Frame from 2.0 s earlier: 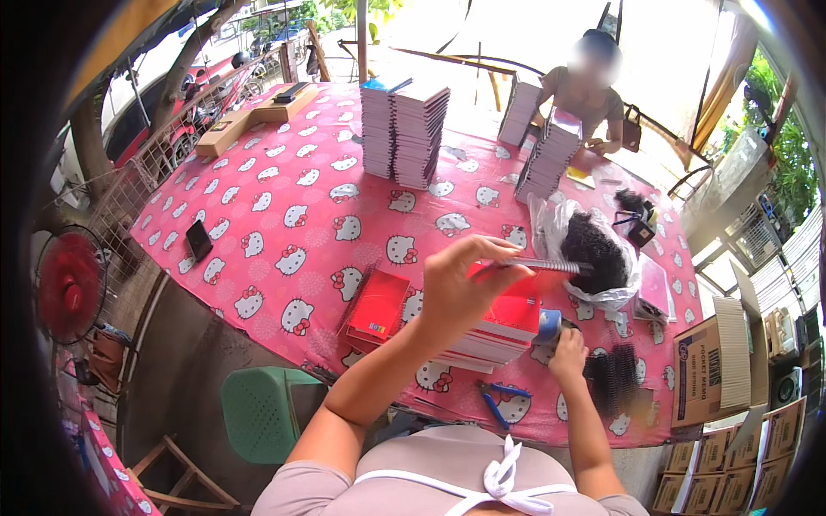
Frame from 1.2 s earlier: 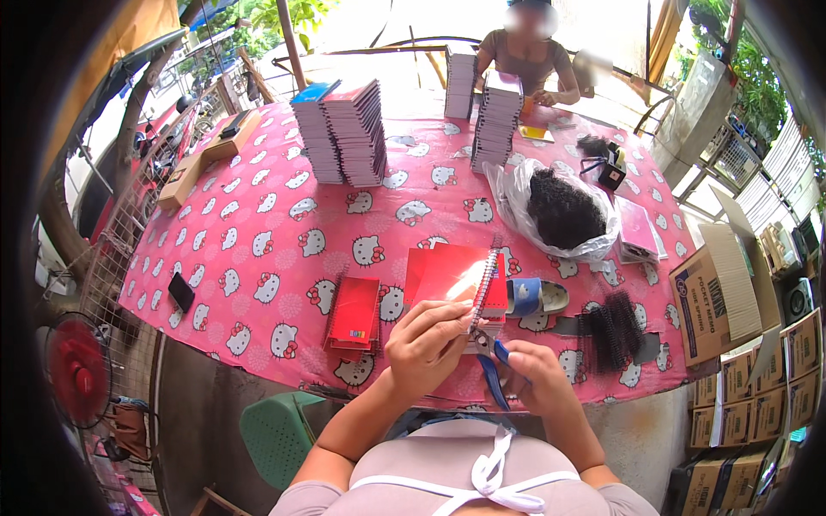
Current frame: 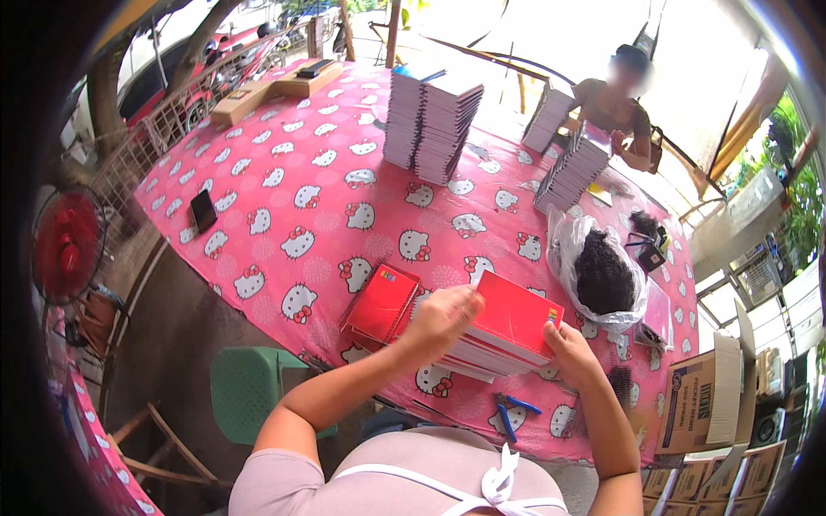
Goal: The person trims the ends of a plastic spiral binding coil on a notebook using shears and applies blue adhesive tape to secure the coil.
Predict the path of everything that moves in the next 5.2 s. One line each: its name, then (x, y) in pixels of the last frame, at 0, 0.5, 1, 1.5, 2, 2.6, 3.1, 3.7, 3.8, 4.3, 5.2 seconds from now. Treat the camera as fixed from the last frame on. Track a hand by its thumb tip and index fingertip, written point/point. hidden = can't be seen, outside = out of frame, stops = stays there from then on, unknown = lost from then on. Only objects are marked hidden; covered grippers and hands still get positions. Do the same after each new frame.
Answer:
stack of unbound red notebooks: (516, 320) (532, 328) (543, 333) (538, 333) (545, 301) (544, 328) (542, 316) (569, 358) stops
red notebook: hidden hidden hidden hidden hidden hidden hidden hidden hidden (509, 328) (530, 326)
left hand: (474, 293)/(481, 286) (476, 317)/(477, 274) (477, 313)/(490, 290) (475, 319)/(485, 291) (524, 317)/(483, 216) (521, 357)/(502, 283) (492, 330)/(440, 240) (484, 304)/(477, 262) (486, 292)/(486, 245) (533, 315)/(543, 291) (553, 311)/(562, 304)
right hand: (544, 320)/(532, 326) (564, 319)/(545, 325) (571, 326)/(554, 328) (567, 328)/(552, 327) (543, 334)/(583, 283) (533, 349)/(602, 295) (573, 336)/(534, 282) outside unknown

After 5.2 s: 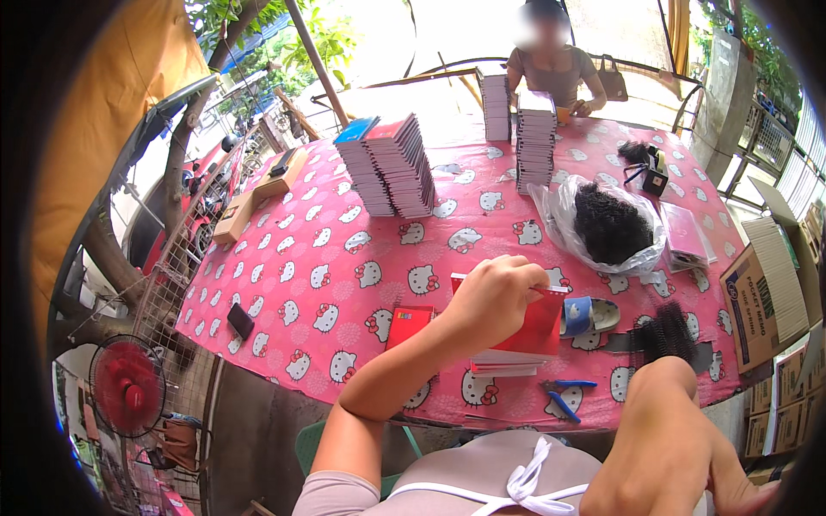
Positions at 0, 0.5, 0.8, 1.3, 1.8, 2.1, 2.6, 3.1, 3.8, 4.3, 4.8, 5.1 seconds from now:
blue slide sandal: (589, 316) (589, 316) (589, 316) (589, 316) (589, 316) (589, 316) (589, 316) (589, 316) (589, 291) (589, 285) (585, 259) (557, 234)
black spiral binding coil: hidden hidden hidden hidden (591, 309) (590, 303) (585, 302) (559, 303) (538, 304) (583, 301) (574, 301) (533, 291)
left hand: (535, 291)/(541, 280) (533, 299)/(541, 292) (524, 300)/(529, 292) (537, 309)/(531, 298) (534, 313)/(532, 298) (538, 310)/(535, 300) (537, 307)/(535, 292) (533, 311)/(531, 298) (527, 309)/(525, 295) (539, 309)/(529, 286) (549, 304)/(535, 273) (492, 297)/(475, 270)

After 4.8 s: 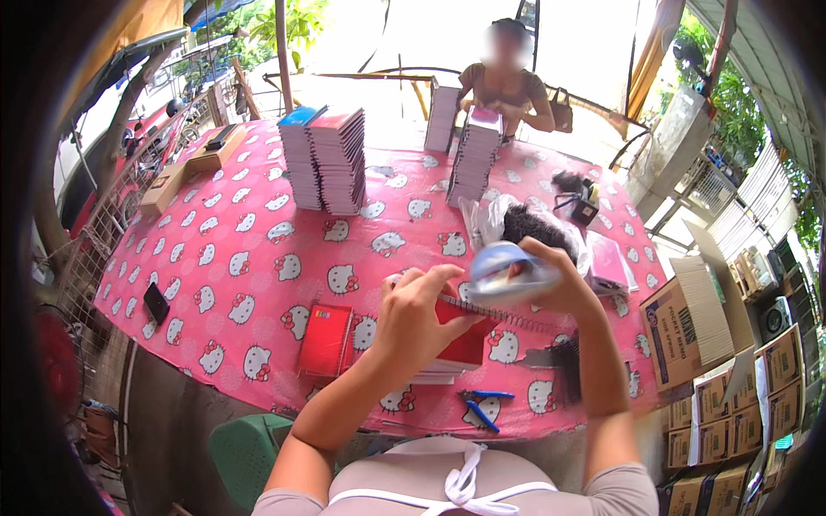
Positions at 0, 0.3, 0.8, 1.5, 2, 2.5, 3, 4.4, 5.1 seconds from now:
blue-handled cutting pliers: (480, 404) (480, 404) (480, 404) (501, 406) (458, 400) (449, 391) (478, 404) stops
blue slide sandal: (511, 275) (485, 248) (495, 269) (504, 332) stops
red notebook: (449, 332) (442, 330) (435, 323) (426, 318) (429, 322) (426, 317) (322, 342) stops
black spiral binding coil: (497, 315) (457, 301) (446, 288) (454, 325) (455, 326) (447, 318) (346, 350) hidden hidden
left hand: (473, 315)/(463, 284) (416, 303)/(401, 275) (399, 308)/(391, 286) (446, 360)/(435, 348) (444, 361)/(440, 350) (426, 354)/(419, 344) (303, 338)/(283, 334) (474, 309)/(468, 302) (477, 318)/(468, 305)
right hand: (513, 271)/(521, 257) (485, 269)/(488, 243) (508, 291)/(515, 274) (486, 420)/(499, 388) (468, 417)/(459, 387) (467, 401)/(444, 393) (499, 358)/(511, 341) (548, 361)/(560, 359) (504, 323)/(506, 302)

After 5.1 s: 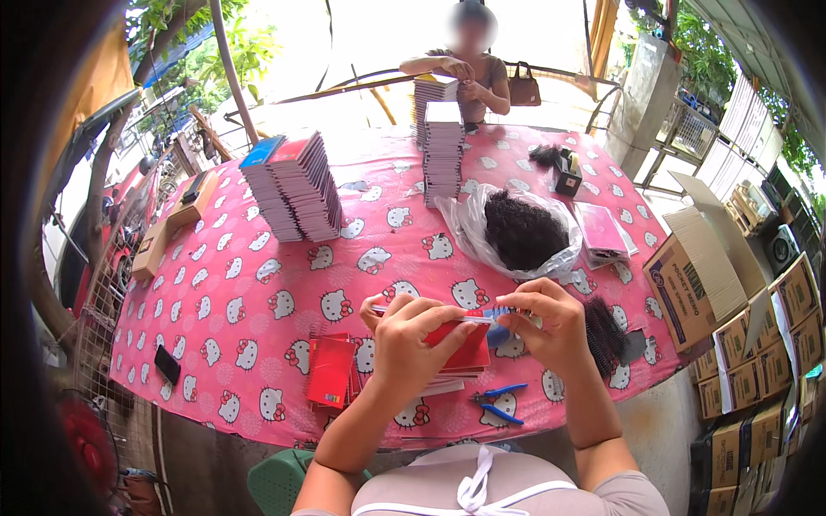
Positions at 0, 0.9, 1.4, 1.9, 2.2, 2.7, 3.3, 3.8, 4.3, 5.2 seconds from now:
blue-handled cutting pliers: (496, 401) (496, 401) (496, 401) (496, 401) (496, 401) (496, 401) (496, 401) (496, 401) (496, 401) (479, 416)
blue slide sandal: (503, 326) (503, 326) (503, 326) (503, 326) (503, 326) (595, 251) (491, 253) (484, 264) (519, 328) (500, 334)
red notebook: (445, 342) (443, 350) (439, 351) (442, 351) (438, 350) (443, 339) (436, 343) (441, 342) (423, 319) (429, 347)
black spiral binding coil: (506, 312) (489, 322) (481, 324) (480, 327) (511, 328) (505, 321) (483, 321) (452, 314) (445, 311) (460, 347)
left hand: (470, 327)/(459, 317) (477, 331)/(472, 308) (472, 332)/(469, 319) (471, 334)/(470, 322) (467, 332)/(462, 311) (465, 324)/(453, 304) (435, 320)/(411, 288) (402, 321)/(392, 301) (445, 360)/(426, 347) (453, 386)/(450, 379)
right hand: (500, 327)/(497, 307) (495, 330)/(507, 317) (483, 332)/(496, 316) (483, 327)/(488, 323) (532, 304)/(533, 288) (548, 258)/(540, 252) (491, 274)/(490, 251) (469, 284)/(460, 253) (514, 363)/(518, 331) (485, 408)/(467, 410)

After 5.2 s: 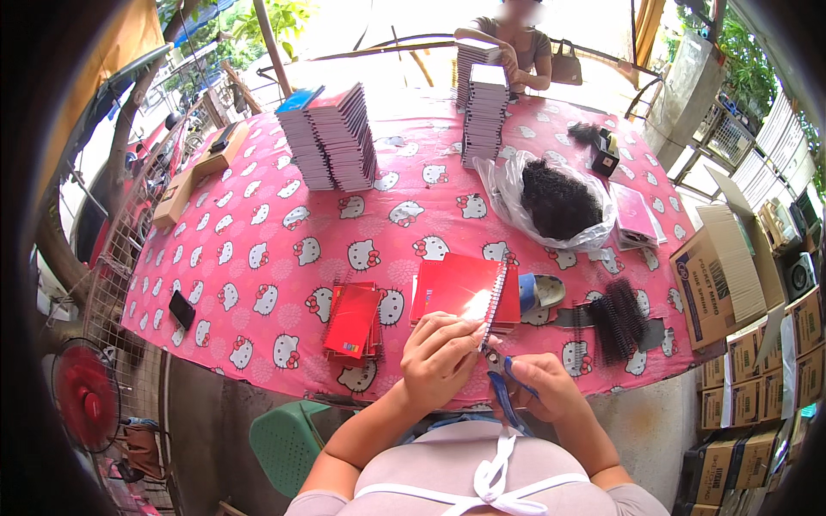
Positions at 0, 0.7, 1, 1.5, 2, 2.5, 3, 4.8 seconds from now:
blue slide sandal: (539, 292) (539, 292) (539, 292) (539, 292) (539, 292) (539, 292) (539, 292) (503, 221)
red notebook: (462, 297) (346, 330) (350, 322) (343, 319) stops
red notebook: hidden (463, 292) (466, 293) (480, 294) (479, 290) (477, 294) (475, 297) (461, 298)
black spiral binding coil: hidden hidden hidden (542, 294) (531, 283) (520, 277) (515, 276) (484, 266)
left hand: (481, 340)/(481, 330) (367, 284)/(369, 259) (365, 269)/(351, 243) (481, 283)/(486, 275) (500, 280)/(497, 269) (503, 282)/(498, 270) (502, 284)/(498, 262) (428, 273)/(420, 247)
right hand: (510, 367)/(490, 369) (587, 309)/(591, 284) (504, 289)/(520, 267) (545, 299)/(559, 289) (550, 298)/(551, 270) (525, 298)/(521, 278) (516, 281)/(523, 268) (501, 253)/(486, 220)

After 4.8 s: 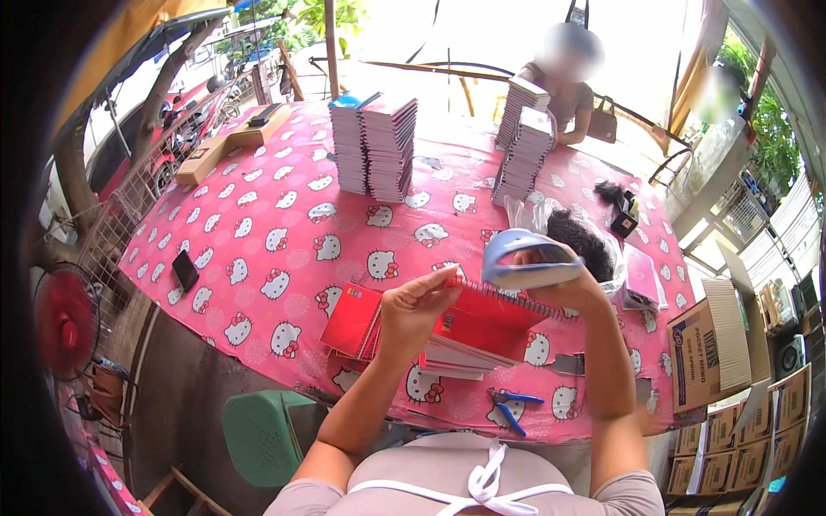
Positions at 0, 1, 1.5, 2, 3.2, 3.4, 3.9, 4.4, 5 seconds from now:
blue-handled cutting pliers: (510, 406) (527, 402) (513, 384) (500, 400) (514, 405) stops
blue slide sandal: (530, 261) (553, 331) (553, 331) (553, 331) (553, 331) (553, 331) (553, 331) (553, 331) hidden
red notebook: (484, 324) (480, 313) (488, 320) (375, 284) (358, 314) stops
black spiral binding coil: (508, 298) (506, 326) (513, 335) (400, 298) hidden hidden hidden hidden hidden
black spiral binding coil: hidden hidden hidden hidden hidden hidden (560, 314) (544, 311) (533, 310)
left hand: (455, 294)/(453, 268) (503, 350)/(487, 339) (498, 364)/(497, 354) (333, 299)/(328, 307) (518, 316)/(523, 311) (528, 310)/(527, 298) (527, 307)/(525, 297) (522, 307)/(518, 292) (518, 313)/(519, 300)
right hand: (523, 289)/(516, 257) (518, 416)/(533, 382) (519, 397)/(511, 384) (493, 411)/(507, 390) (563, 378)/(579, 373) (580, 379)/(590, 374) (562, 312)/(564, 296) (546, 318)/(548, 303) (534, 319)/(547, 304)

